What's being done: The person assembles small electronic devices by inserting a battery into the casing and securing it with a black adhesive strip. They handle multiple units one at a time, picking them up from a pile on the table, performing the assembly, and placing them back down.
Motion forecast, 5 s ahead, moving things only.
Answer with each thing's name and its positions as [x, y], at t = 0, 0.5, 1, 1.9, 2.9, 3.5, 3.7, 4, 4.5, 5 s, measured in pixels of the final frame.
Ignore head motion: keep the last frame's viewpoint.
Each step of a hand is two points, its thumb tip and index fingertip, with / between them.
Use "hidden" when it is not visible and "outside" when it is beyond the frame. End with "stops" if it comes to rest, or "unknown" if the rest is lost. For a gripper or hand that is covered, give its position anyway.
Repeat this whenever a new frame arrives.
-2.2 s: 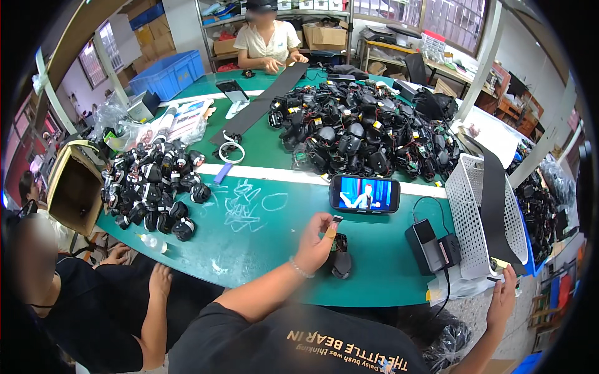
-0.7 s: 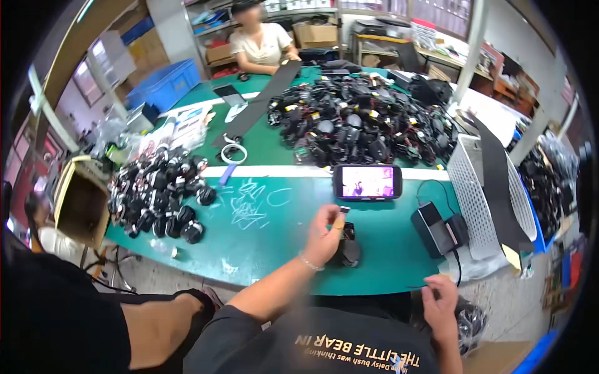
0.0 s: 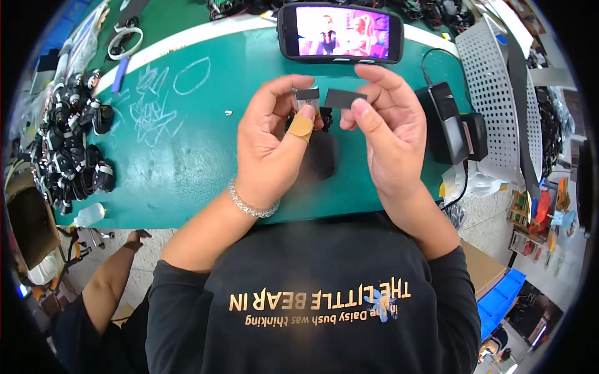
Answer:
small silver battery with yellow tape: [307, 96] [311, 106] [322, 114] [326, 126] [330, 122] [316, 121] [317, 126] [320, 132] [323, 138] [327, 144]
short black adhesive strip: [344, 99] [322, 104] [330, 117] [338, 122] [342, 119] [337, 117] [338, 122] [341, 124] [339, 130] [335, 142]
left hand: [313, 108]/[307, 79] [316, 124]/[301, 91] [326, 138]/[310, 98] [326, 142]/[319, 108] [323, 142]/[324, 113] [320, 133]/[319, 112] [322, 136]/[321, 115] [326, 138]/[326, 119] [320, 143]/[338, 116] [323, 146]/[349, 125]
right hand: [357, 104]/[357, 86] [329, 107]/[340, 91] [335, 114]/[357, 92] [334, 130]/[354, 104] [320, 134]/[328, 107] [328, 127]/[329, 108] [333, 129]/[334, 110] [335, 131]/[336, 110] [332, 145]/[337, 111] [329, 156]/[338, 105]

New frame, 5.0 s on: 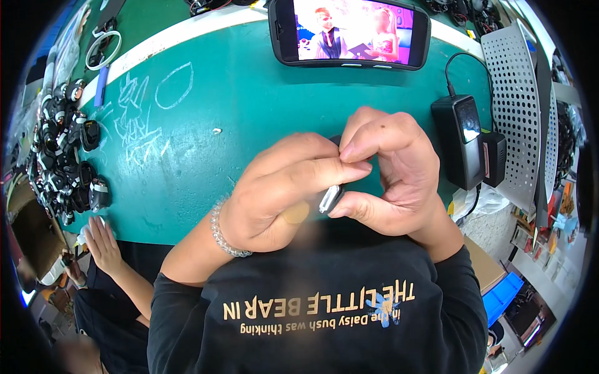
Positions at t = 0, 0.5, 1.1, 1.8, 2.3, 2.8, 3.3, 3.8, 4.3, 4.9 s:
small silver battery with yellow tape: [328, 198] [332, 200] [339, 205] [337, 200] [320, 139] [322, 113] [319, 127] [350, 132] [345, 137] [334, 146]
short black adhesive strip: [338, 196] [338, 204] [344, 208] [341, 203] [324, 145] [325, 118] [341, 126] [359, 135] [361, 140] [346, 148]
black device casing with open lid: [317, 140] [317, 140] [317, 140] [317, 140] [317, 140] [317, 140] [312, 167] [306, 167] [289, 171] [293, 158]
left hand: [324, 200]/[357, 168] [322, 202]/[348, 184] [327, 200]/[343, 191] [327, 185]/[338, 185] [309, 144]/[307, 135] [286, 120]/[284, 90] [293, 152]/[282, 128] [301, 142]/[292, 112] [285, 149]/[273, 97] [303, 136]/[290, 100]
right hand: [330, 211]/[344, 155] [330, 227]/[330, 180] [335, 232]/[328, 197] [332, 222]/[332, 183] [322, 160]/[327, 135] [327, 125]/[331, 112] [329, 133]/[327, 119] [354, 141]/[349, 126] [339, 150]/[331, 136] [323, 150]/[326, 141]

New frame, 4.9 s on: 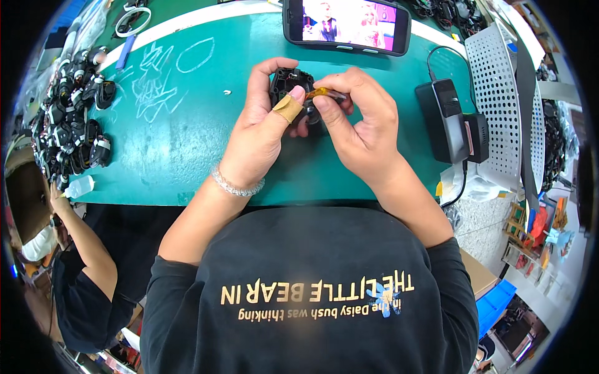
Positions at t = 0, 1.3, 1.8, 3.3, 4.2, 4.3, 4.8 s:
small silver battery with yellow tape: [328, 94] [319, 96] [326, 82] [315, 109] [309, 120] stops
black device casing with open lid: [294, 93] [290, 79] [297, 83] [313, 139] [317, 155] stops
left hand: [303, 87]/[294, 66] [306, 90]/[278, 62] [314, 99]/[302, 52] [310, 132]/[327, 95] [309, 146]/[338, 106] [309, 145]/[338, 107] [314, 142]/[330, 126]
right hand: [319, 97]/[321, 89] [303, 109]/[306, 91] [323, 90]/[324, 76] [330, 107]/[318, 97] [321, 114]/[315, 107] [320, 114]/[318, 108] [326, 120]/[316, 111]

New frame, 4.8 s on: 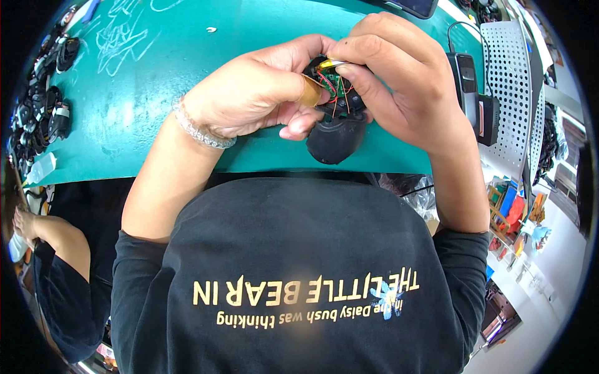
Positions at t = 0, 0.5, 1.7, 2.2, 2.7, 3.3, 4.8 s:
small silver battery with yellow tape: [329, 65] [330, 69] [323, 78] [324, 77] [334, 83] [350, 89] [342, 79]
black device casing with open lid: [336, 111] [336, 113] [333, 117] [332, 117] [346, 110] [367, 96] [339, 108]
left hand: [326, 93]/[344, 77] [323, 96]/[349, 77] [320, 99]/[341, 83] [320, 101]/[345, 81] [343, 99]/[358, 70] [354, 112]/[361, 57] [337, 73]/[327, 62]
right hand: [346, 66]/[339, 51] [351, 72]/[343, 58] [347, 91]/[347, 78] [350, 89]/[352, 75] [348, 88]/[364, 77] [341, 104]/[375, 54] [352, 91]/[359, 72]

